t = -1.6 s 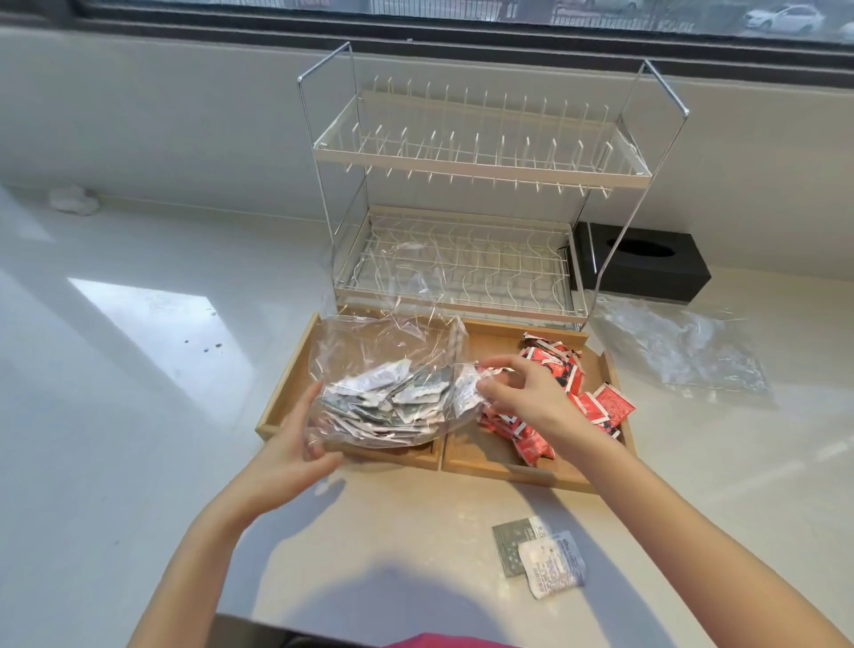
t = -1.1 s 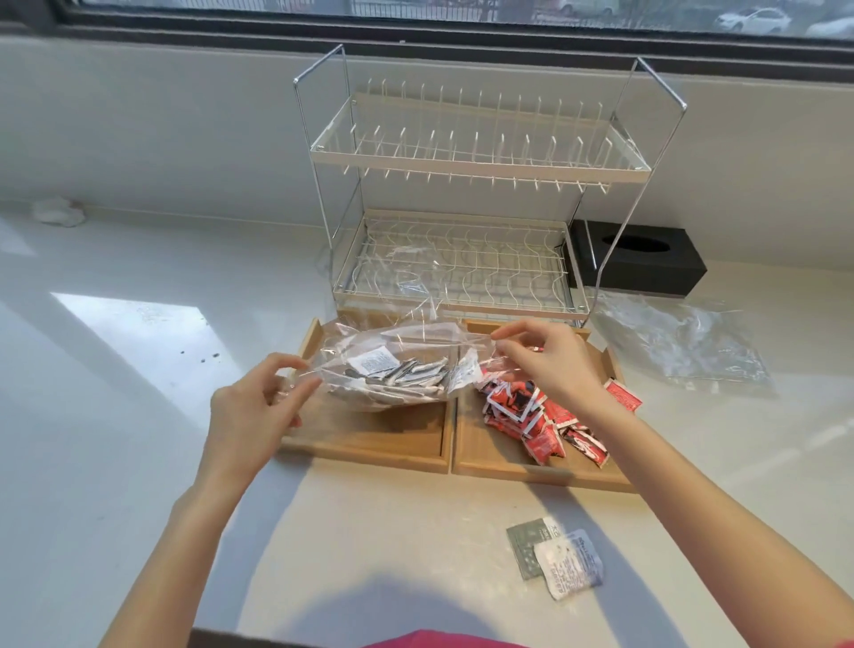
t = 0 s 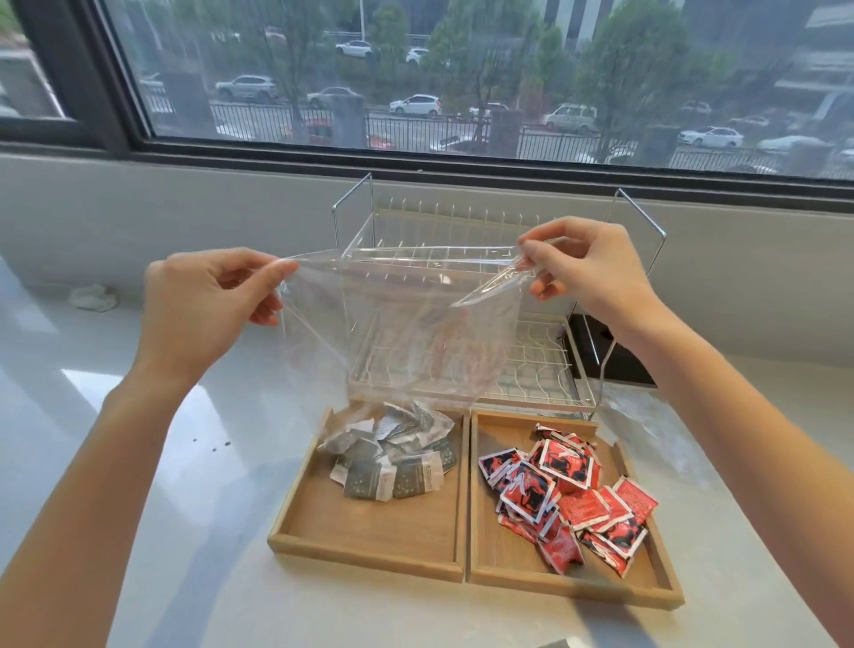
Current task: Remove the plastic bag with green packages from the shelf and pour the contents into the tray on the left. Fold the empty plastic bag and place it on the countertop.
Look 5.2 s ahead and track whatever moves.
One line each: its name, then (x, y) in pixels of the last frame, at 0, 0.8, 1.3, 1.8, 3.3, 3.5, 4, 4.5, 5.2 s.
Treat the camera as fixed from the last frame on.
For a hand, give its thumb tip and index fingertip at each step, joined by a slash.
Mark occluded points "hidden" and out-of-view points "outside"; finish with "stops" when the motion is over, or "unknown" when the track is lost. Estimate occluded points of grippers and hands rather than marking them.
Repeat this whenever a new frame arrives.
clear plastic bag: (398, 325) (500, 318) (491, 429) (495, 484) (508, 482) (535, 475) (700, 457) (771, 445) (686, 434)
left hand: (298, 255)/(297, 262) (389, 303)/(392, 271) (397, 480)/(403, 469) (397, 539)/(389, 510) (409, 425)/(424, 418) (428, 408)/(440, 410) (563, 379)/(598, 379) (674, 402)/(668, 372) (653, 393)/(613, 368)
right hand: (526, 242)/(518, 240) (644, 287)/(652, 265) (587, 510)/(587, 467) (594, 559)/(593, 518) (618, 425)/(608, 415) (659, 417)/(652, 415) (825, 399)/(830, 397) outside/(841, 381) (730, 399)/(731, 380)

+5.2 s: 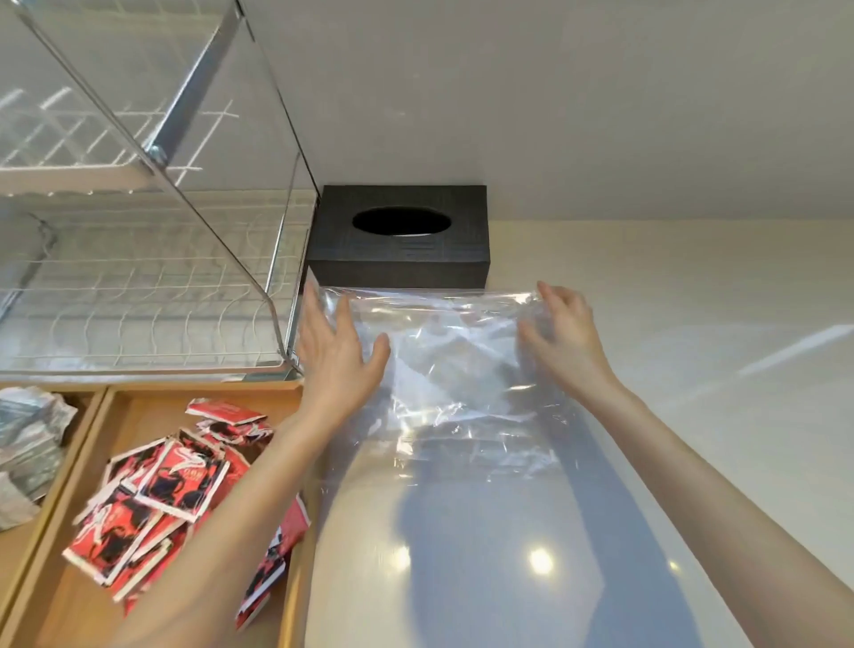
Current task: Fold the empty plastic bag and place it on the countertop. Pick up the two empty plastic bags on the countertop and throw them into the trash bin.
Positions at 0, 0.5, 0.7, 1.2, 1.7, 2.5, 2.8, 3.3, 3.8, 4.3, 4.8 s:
clear plastic bag: (443, 378) (434, 392) (429, 390) (446, 393) stops
packet with white printed back: outside outside outside outside outside outside outside outside (0, 560) stops
left hand: (386, 327)/(341, 286) (400, 349)/(366, 307) (396, 354)/(366, 312) (232, 582)/(247, 473) outside outside outside outside outside outside (225, 641)/(231, 528)
right hand: (520, 317)/(540, 279) (478, 360)/(492, 312) (473, 362)/(484, 308) (349, 548)/(357, 454) outside outside outside outside outside (24, 646)/(42, 535) outside/(320, 539)

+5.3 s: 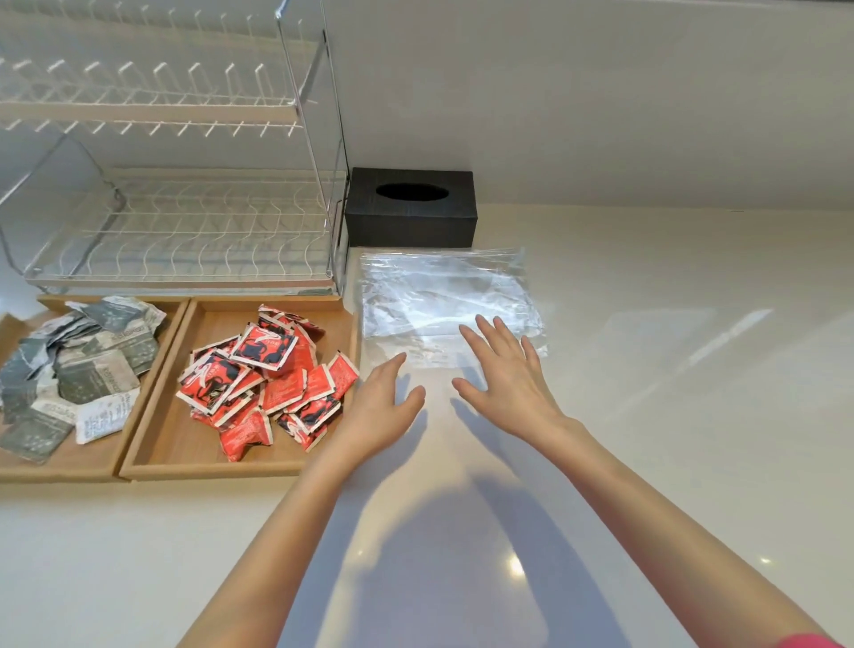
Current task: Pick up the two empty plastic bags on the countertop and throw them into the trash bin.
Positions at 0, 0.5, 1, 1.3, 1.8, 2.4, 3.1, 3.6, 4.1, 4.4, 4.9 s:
clear plastic bag: (447, 307) (447, 307) (444, 300) (445, 294) (440, 292) (453, 349) (382, 430) (194, 631) outside outside outside
clear plastic bag: (452, 303) (452, 303) (447, 305) (448, 301) (436, 317) (448, 369) (377, 450) outside outside outside outside
left hand: (421, 384)/(403, 348) (442, 351)/(443, 351) (443, 325)/(442, 329) (443, 329)/(441, 327) (437, 323)/(435, 326) (374, 329)/(387, 339) (310, 449)/(310, 430) outside/(88, 625) outside outside outside
right hand: (456, 373)/(462, 317) (465, 278)/(469, 249) (452, 284)/(463, 250) (449, 289)/(468, 252) (463, 290)/(475, 275) (501, 350)/(505, 334) (438, 427)/(439, 409) (252, 625)/(282, 564) outside outside outside

